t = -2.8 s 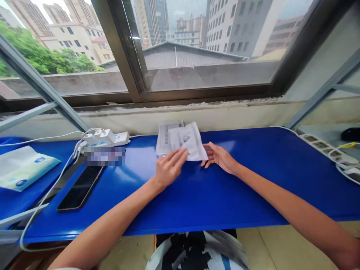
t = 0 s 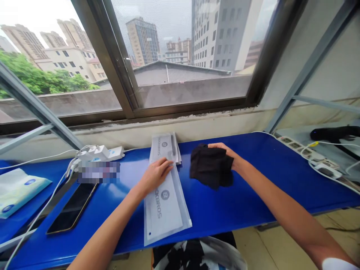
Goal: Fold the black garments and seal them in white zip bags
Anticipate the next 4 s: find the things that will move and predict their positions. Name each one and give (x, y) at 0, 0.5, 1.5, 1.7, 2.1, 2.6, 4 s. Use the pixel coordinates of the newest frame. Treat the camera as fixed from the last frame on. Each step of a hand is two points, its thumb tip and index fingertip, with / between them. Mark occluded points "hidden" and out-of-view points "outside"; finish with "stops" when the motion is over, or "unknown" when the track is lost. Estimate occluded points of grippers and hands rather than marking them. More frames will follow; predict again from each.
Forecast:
white ROCKBROS zip bag: (163, 147) (163, 147) (163, 147) (163, 147) (163, 147) (153, 150) (157, 135)
black garment: (211, 166) (229, 128) (263, 156) (264, 199) (231, 176) stops
left hand: (172, 166)/(175, 164) (173, 205)/(176, 183) (178, 152)/(175, 155) (178, 147)/(175, 149) (153, 136)/(151, 135) (152, 145)/(144, 145) (139, 112)/(140, 117)
right hand: (205, 148)/(206, 155) (220, 120)/(213, 121) (289, 113)/(258, 111) (242, 133)/(236, 129) (213, 138)/(211, 136) (211, 157)/(208, 143) (179, 139)/(192, 149)

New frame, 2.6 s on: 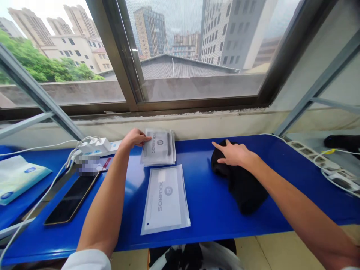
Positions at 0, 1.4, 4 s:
white ROCKBROS zip bag: (157, 146) (164, 130) (159, 198)
left hand: (155, 140)/(146, 140) (144, 104)/(144, 109) (168, 146)/(168, 146)
right hand: (217, 157)/(214, 142) (187, 136)/(200, 148) unknown

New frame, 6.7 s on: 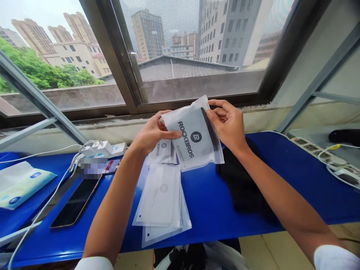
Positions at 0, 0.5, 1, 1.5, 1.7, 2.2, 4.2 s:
white ROCKBROS zip bag: (193, 136) (195, 153) (158, 128) (174, 139) (174, 145) (192, 150) (158, 196)
black garment: hidden hidden hidden hidden (187, 146) (220, 125) (251, 175)
left hand: (181, 132)/(175, 113) (196, 124)/(196, 129) (135, 96)/(135, 100) (168, 113)/(165, 117) (170, 115)/(167, 119) (191, 131)/(187, 139) (175, 152)/(171, 158)
right hand: (205, 111)/(205, 104) (197, 124)/(198, 131) (200, 136)/(201, 143) (193, 135)/(185, 136) (187, 149)/(179, 141) (237, 115)/(233, 116) (270, 165)/(263, 156)

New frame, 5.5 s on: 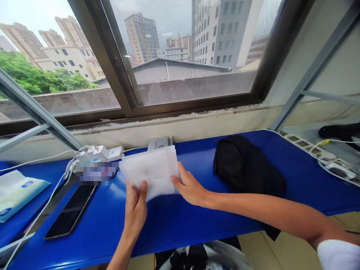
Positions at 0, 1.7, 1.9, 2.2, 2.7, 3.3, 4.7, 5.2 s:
white ROCKBROS zip bag: (152, 173) (158, 204) stops
white ROCKBROS zip bag: (160, 143) (160, 152) (153, 143) (186, 138) (187, 168) (165, 148) (156, 182) (154, 183)
left hand: (145, 180)/(141, 173) (156, 148)/(149, 147) (154, 136)/(146, 133) (176, 144)/(168, 125) (182, 137)/(181, 140) (141, 116)/(140, 122) (168, 136)/(169, 140) (169, 138)/(168, 142)
right hand: (169, 178)/(166, 165) (213, 144)/(209, 126) (199, 126)/(196, 114) (200, 116)/(198, 105) (181, 141)/(183, 143) (192, 143)/(200, 151) unknown

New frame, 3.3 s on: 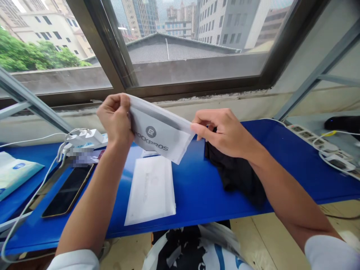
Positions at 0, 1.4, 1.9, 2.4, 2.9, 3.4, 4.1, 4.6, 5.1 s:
white ROCKBROS zip bag: (159, 130) (145, 168) (143, 170) (143, 173) (151, 190) stops
white ROCKBROS zip bag: (150, 153) (150, 153) (150, 153) (150, 153) (150, 153) (150, 153) (175, 106) (189, 143) (172, 132)
left hand: (132, 94)/(131, 101) (163, 118)/(164, 124) (165, 120)/(164, 126) (168, 129)/(166, 135) (152, 183)/(153, 162) (149, 161)/(149, 150) (164, 110)/(151, 88) (187, 109)/(182, 108) (159, 92)/(155, 97)

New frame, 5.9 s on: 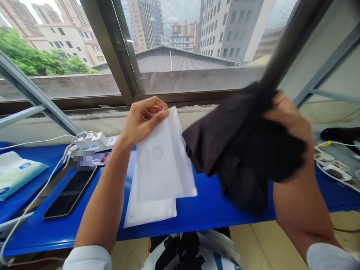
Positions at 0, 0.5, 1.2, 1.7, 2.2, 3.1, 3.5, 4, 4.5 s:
white ROCKBROS zip bag: (163, 156) (152, 158) (149, 173) (144, 193) (143, 155) (156, 175) (155, 188) stops
black garment: (245, 135) (243, 153) (242, 162) stops
left hand: (173, 115)/(167, 117) (166, 123)/(161, 120) (174, 141)/(170, 142) (142, 171)/(134, 171) (146, 163)/(140, 153) (139, 176)/(129, 163) (137, 189)/(142, 177) (137, 182)/(143, 175) (144, 181)/(148, 175)

